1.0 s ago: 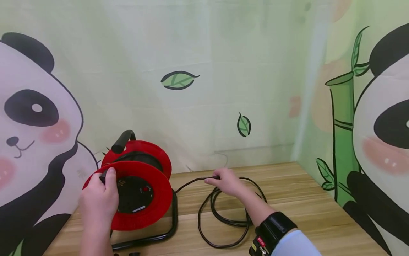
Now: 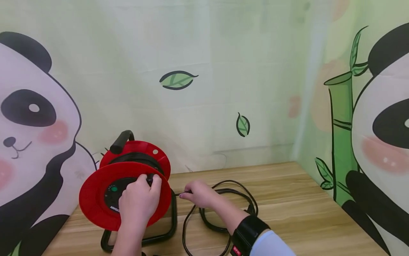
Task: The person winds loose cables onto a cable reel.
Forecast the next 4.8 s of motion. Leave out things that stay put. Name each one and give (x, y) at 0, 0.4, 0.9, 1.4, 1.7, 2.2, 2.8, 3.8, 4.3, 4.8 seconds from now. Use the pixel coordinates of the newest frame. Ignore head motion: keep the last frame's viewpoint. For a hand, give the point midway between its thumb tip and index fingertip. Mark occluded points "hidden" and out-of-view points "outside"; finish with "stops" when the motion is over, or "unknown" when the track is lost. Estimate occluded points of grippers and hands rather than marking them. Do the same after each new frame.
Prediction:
black power cable with plug: (210, 213) (206, 216) (204, 217) (207, 213) (214, 209) (226, 199) (245, 202) (251, 199) (245, 199) (232, 201)
left hand: (156, 178) (163, 187) (165, 187) (166, 187) (166, 188) (165, 188) (166, 188) (166, 196) (165, 207) (153, 219)
right hand: (184, 192) (173, 198) (175, 199) (190, 192) (205, 184) (232, 170) (250, 162) (244, 163) (233, 167) (218, 170)

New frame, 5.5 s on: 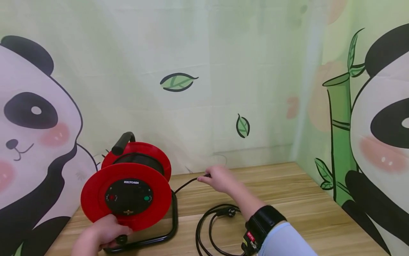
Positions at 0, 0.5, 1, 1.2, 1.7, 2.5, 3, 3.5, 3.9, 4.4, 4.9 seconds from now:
black power cable with plug: (219, 208) (204, 215) (193, 219) (193, 219) (195, 218) (229, 200) (246, 194) (260, 196) (260, 196) (257, 197) (248, 198)
right hand: (201, 177) (189, 182) (178, 185) (178, 184) (185, 186) (221, 176) (242, 167) (256, 162) (256, 162) (252, 165) (244, 167)

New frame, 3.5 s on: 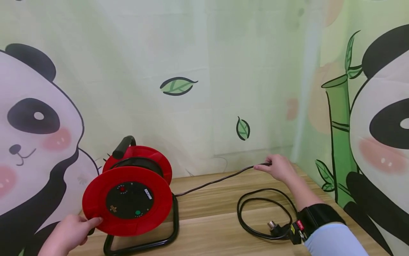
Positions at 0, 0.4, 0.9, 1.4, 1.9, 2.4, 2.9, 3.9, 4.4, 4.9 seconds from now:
black power cable with plug: (261, 198) (261, 199) (258, 199) (249, 201) (240, 204) (233, 211) (228, 215) (200, 212) stops
right hand: (256, 164) (256, 164) (253, 167) (244, 169) (234, 172) (224, 175) (218, 177) (194, 187) (182, 195) (181, 197)

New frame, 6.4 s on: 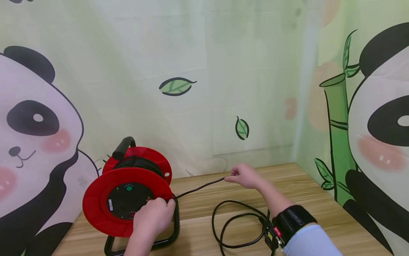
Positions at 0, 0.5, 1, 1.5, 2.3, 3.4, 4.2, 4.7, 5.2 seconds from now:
black power cable with plug: (235, 203) (251, 206) (261, 206) (261, 206) (256, 206) (243, 208) (235, 211) (226, 214) (216, 217)
left hand: (169, 202) (170, 202) (170, 202) (170, 203) (168, 213) (155, 225) (139, 229) (127, 228) (116, 218)
right hand: (227, 176) (245, 168) (254, 163) (255, 163) (247, 168) (231, 174) (219, 179) (210, 183) (200, 186)

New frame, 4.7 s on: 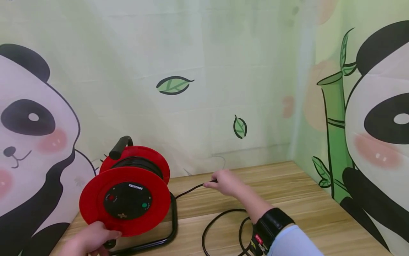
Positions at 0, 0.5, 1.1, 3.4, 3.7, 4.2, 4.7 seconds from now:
black power cable with plug: (224, 213) (214, 216) (204, 221) (247, 202) (250, 188) stops
left hand: (125, 228) (113, 218) (98, 212) (97, 209) stops
right hand: (208, 182) (199, 185) (184, 192) (232, 176) (245, 169) (251, 166) (253, 167)

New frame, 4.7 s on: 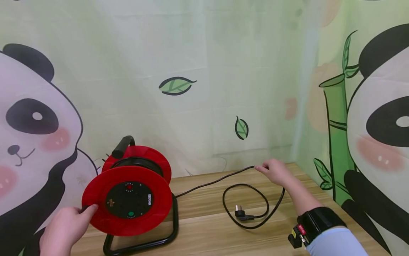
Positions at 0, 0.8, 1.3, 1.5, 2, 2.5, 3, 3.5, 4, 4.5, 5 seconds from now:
black power cable with plug: (250, 188) (248, 187) (244, 186) (241, 186) (230, 186) (222, 188) (211, 193) (199, 200) (209, 216) (211, 221) (211, 220)
right hand: (255, 168) (248, 171) (242, 173) (239, 174) (232, 176) (227, 177) (217, 181) (204, 187) (190, 196) (182, 202) (181, 203)

